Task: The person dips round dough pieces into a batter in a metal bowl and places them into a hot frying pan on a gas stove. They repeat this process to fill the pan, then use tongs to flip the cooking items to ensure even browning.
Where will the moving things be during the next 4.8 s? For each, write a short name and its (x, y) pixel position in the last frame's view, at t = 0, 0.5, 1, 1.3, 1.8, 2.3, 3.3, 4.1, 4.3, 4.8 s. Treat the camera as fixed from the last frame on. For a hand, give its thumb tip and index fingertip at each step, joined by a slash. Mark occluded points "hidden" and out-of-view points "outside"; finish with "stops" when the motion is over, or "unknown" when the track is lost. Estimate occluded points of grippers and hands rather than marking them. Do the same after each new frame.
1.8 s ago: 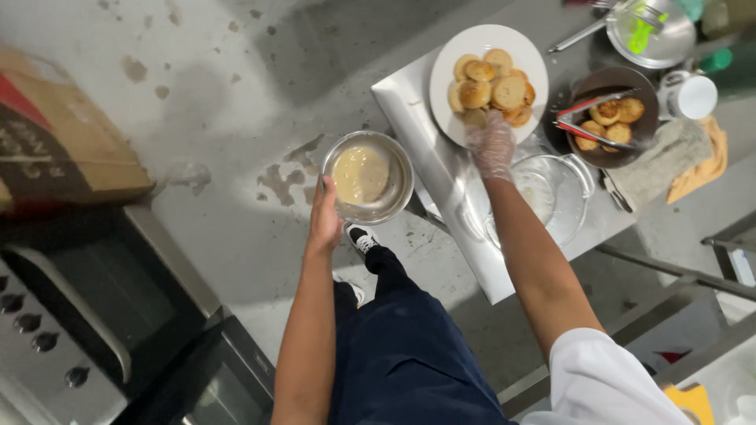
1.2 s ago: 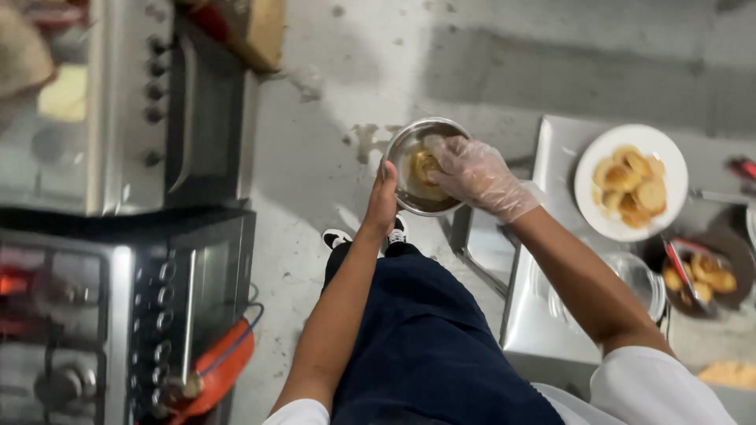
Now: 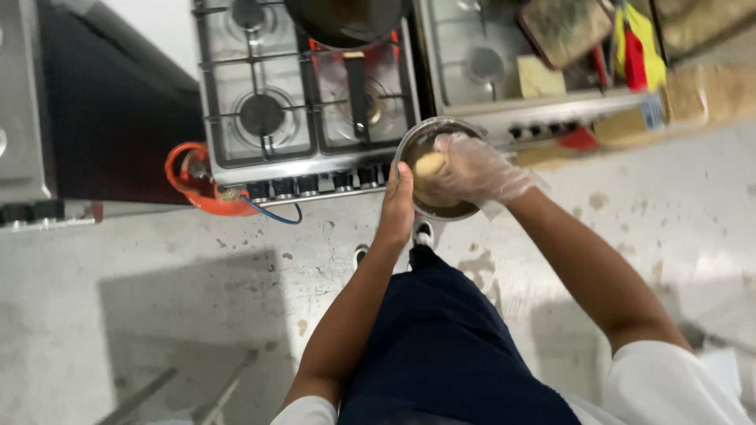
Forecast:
metal bowl of batter: (442, 169) (354, 86) (307, 96) (320, 103) (404, 71) (517, 153) (545, 188) (559, 207) (554, 208) (542, 222)
black frying pan: (346, 12) (346, 12) (346, 12) (346, 12) (346, 12) outside outside outside outside hidden
round bread slice: (430, 164) (369, 36) outside outside outside outside outside hidden hidden hidden
black stove knob: (367, 177) (367, 177) (367, 177) (367, 177) (367, 177) (367, 177) (367, 177) (367, 177) (367, 177) (315, 120)
left hand: (401, 166)/(403, 156) (311, 105)/(320, 101) (277, 124)/(277, 120) (285, 128)/(291, 129) (331, 81)/(310, 81) (347, 76)/(348, 86) (355, 66)/(357, 80) (346, 73)/(353, 85) (301, 107)/(307, 119) (304, 126)/(319, 132)
right hand: (429, 182)/(443, 160) (382, 52)/(366, 31) outside outside (437, 67)/(429, 83) (549, 170)/(531, 172) (581, 210)/(559, 209) (587, 229)/(571, 227) (589, 229)/(569, 224) (571, 242)/(556, 245)

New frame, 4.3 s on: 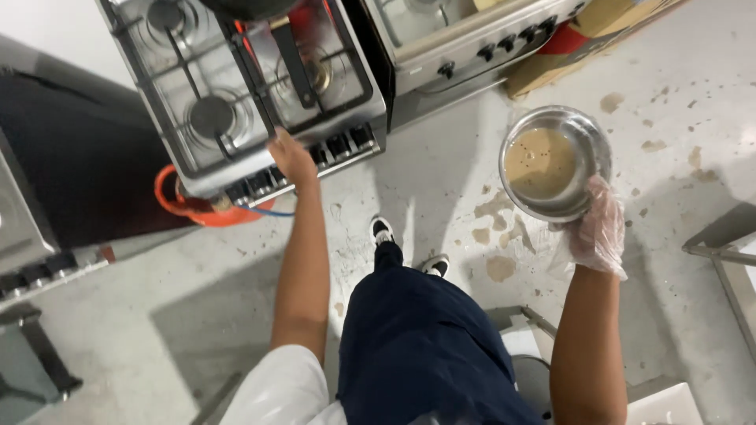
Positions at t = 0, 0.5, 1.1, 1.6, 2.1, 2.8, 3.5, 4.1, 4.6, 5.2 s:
metal bowl of batter: (555, 164) (548, 179) (551, 183) (552, 184) (552, 185) (551, 200) (566, 314) (544, 314) (600, 311) (529, 270)
round bread slice: hidden hidden hidden hidden hidden hidden hidden outside (691, 369) (523, 266)
black stove knob: (339, 145) (294, 138) (288, 124) (287, 121) (288, 121) (341, 190) stops
left hand: (276, 130)/(287, 139) (288, 144)/(305, 143) (277, 130)/(292, 133) (276, 129)/(292, 132) (274, 130)/(288, 134) (367, 177)/(373, 182) (557, 289)/(548, 274) (539, 296)/(521, 279) (582, 290)/(571, 274) (501, 262)/(491, 240)
right hand: (598, 179)/(577, 176) (584, 193)/(569, 199) (580, 195)/(568, 193) (579, 193)/(567, 192) (582, 197)/(569, 198) (584, 213)/(554, 222) (614, 354)/(599, 337) outside (709, 381)/(727, 378) (527, 286)/(533, 248)

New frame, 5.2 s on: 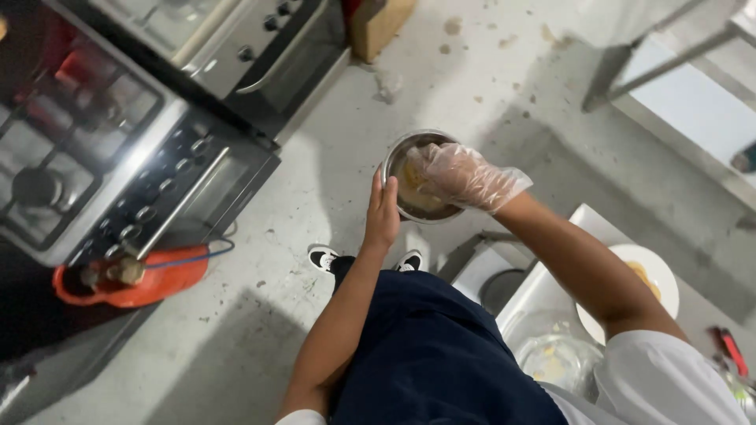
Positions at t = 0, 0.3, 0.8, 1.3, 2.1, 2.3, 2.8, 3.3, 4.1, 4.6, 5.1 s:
metal bowl of batter: (426, 176) (383, 175) (287, 170) (117, 126) outside outside outside (138, 67) (450, 233) (484, 249) (475, 253)
round bread slice: (416, 174) (366, 173) (264, 174) (63, 124) outside outside outside outside hidden hidden hidden
left hand: (391, 177)/(383, 162) (346, 183)/(344, 161) (247, 192)/(243, 164) (86, 160)/(86, 136) outside outside outside (104, 95)/(97, 91) (424, 233)/(420, 211) (460, 245)/(455, 228) (453, 250)/(445, 231)
right hand: (424, 191)/(417, 151) (391, 185)/(379, 170) (283, 183)/(260, 161) (93, 111)/(46, 101) outside outside outside (160, 11)/(161, 1) (634, 322)/(642, 321) (588, 267)/(603, 256) (577, 272)/(577, 263)

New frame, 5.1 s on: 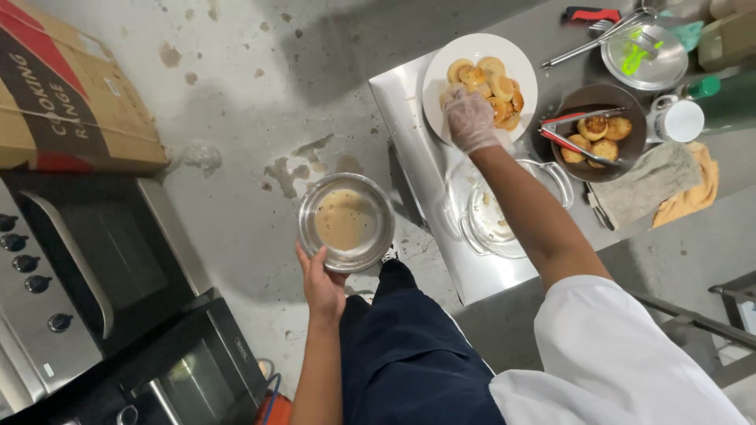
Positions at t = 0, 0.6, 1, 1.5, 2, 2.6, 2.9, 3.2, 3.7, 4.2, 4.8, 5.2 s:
metal bowl of batter: (346, 222) (339, 226) (331, 225) (357, 213) (290, 290) (212, 407) outside outside outside outside outside outside
round bread slice: hidden (496, 92) (494, 78) (396, 187) (278, 301) (198, 392) outside outside outside outside outside outside
left hand: (321, 250)/(303, 231) (314, 255)/(296, 232) (307, 253)/(289, 232) (326, 246)/(305, 220) (250, 335)/(226, 290) outside/(153, 410) outside outside outside outside outside outside
right hand: (459, 116)/(453, 105) (490, 89)/(501, 70) (493, 75)/(486, 66) (398, 199)/(376, 198) (312, 347)/(275, 334) (199, 420)/(173, 389) outside outside outside outside outside outside

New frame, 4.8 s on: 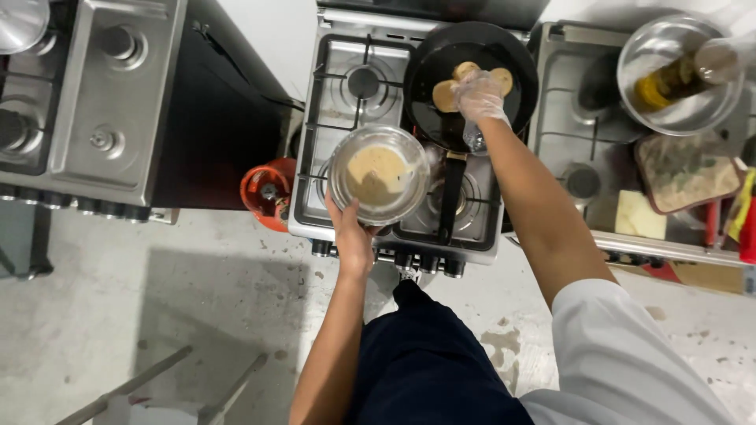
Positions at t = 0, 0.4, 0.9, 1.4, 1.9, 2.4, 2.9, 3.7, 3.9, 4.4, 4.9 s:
metal bowl of batter: (379, 175) (413, 182) (526, 316) outside outside outside outside outside outside outside outside
round bread slice: (446, 96) (427, 110) stops
left hand: (353, 203)/(333, 182) (383, 204)/(366, 178) (491, 314)/(490, 272) outside outside outside outside outside outside outside outside
right hand: (452, 87)/(462, 86) (528, 76)/(530, 71) (593, 360)/(594, 345) outside outside outside outside outside outside outside outside

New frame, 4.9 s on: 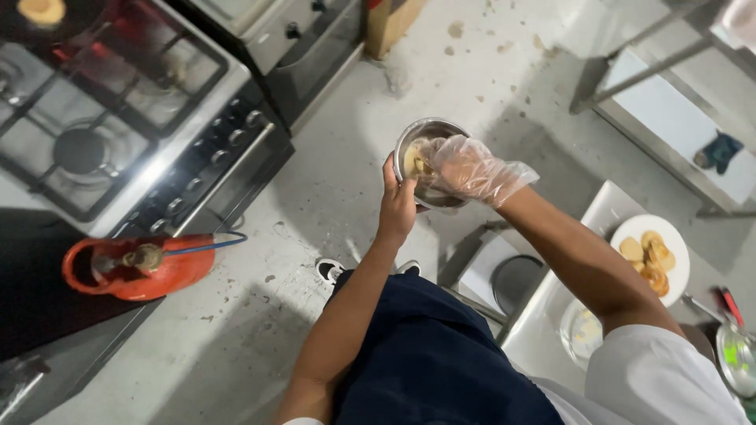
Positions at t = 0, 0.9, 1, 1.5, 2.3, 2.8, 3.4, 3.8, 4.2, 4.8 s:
metal bowl of batter: (435, 163) (213, 83) (184, 73) (57, 62) (75, 76) (207, 13) (353, 42) (357, 35) (348, 29) (347, 32)
black frying pan: (47, 14) (47, 14) (47, 14) (47, 14) (47, 14) (47, 14) outside outside outside outside
round bread slice: (419, 163) (205, 58) (178, 46) outside outside stops
left hand: (411, 178)/(398, 150) (197, 120)/(180, 104) (173, 112)/(153, 101) (65, 104)/(47, 110) (77, 110)/(57, 118) (170, 65)/(157, 82) (141, 31)/(142, 40) (137, 44)/(139, 53) (120, 51)/(122, 55) (125, 34)/(130, 37)
right hand: (424, 182)/(429, 155) (208, 44)/(192, 33) (190, 41)/(165, 26) outside outside outside (390, 60)/(382, 31) (384, 15)/(396, 25) (377, 19)/(384, 19) (375, 15)/(384, 22)

